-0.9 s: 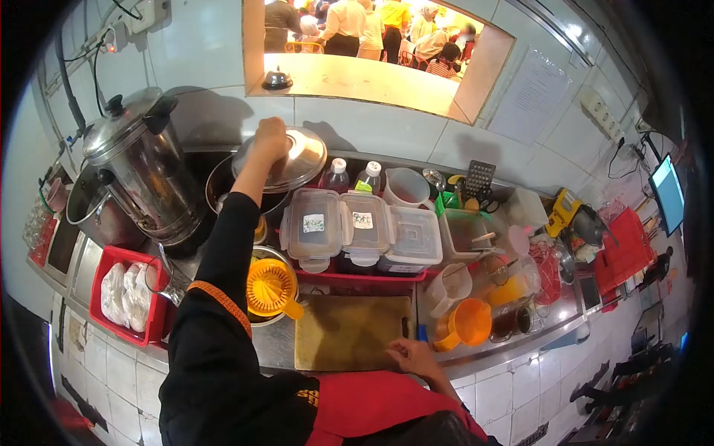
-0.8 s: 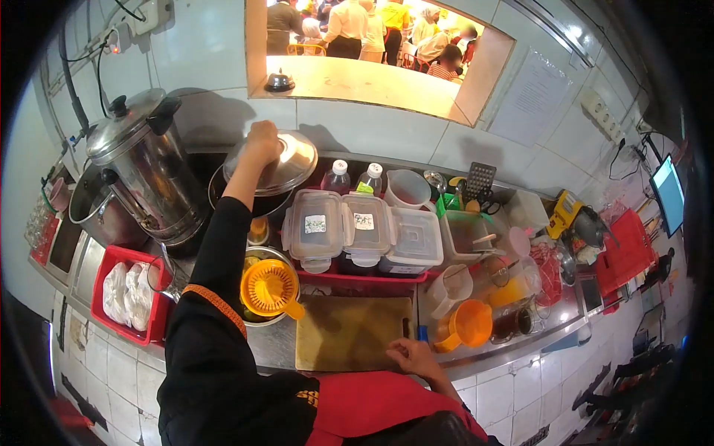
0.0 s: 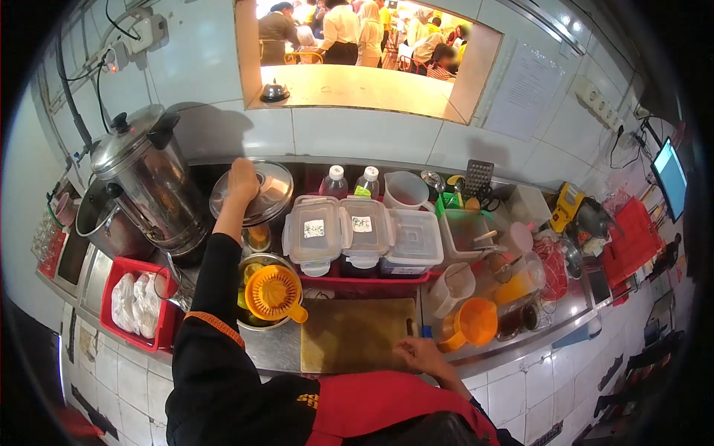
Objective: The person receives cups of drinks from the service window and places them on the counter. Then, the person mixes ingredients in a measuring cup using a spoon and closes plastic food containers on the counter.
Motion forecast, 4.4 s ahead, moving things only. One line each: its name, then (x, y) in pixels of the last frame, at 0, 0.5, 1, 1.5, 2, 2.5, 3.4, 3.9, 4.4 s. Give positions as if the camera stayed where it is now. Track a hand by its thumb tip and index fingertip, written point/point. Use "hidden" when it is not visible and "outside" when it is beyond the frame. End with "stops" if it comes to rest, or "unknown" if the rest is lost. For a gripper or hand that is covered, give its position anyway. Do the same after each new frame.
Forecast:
left hand: (252, 176)/(250, 171) (262, 173)/(252, 168) (295, 261)/(299, 256) (329, 375)/(320, 380) (318, 376)/(311, 370) (322, 371)/(313, 362) (435, 421)/(440, 414) (455, 412)/(452, 406) (499, 380)/(496, 375)
right hand: (396, 352)/(400, 344) (440, 382)/(444, 383) (524, 375)/(517, 378) (521, 350)/(525, 350) (524, 346)/(525, 352) (523, 348)/(525, 350) outside outside outside

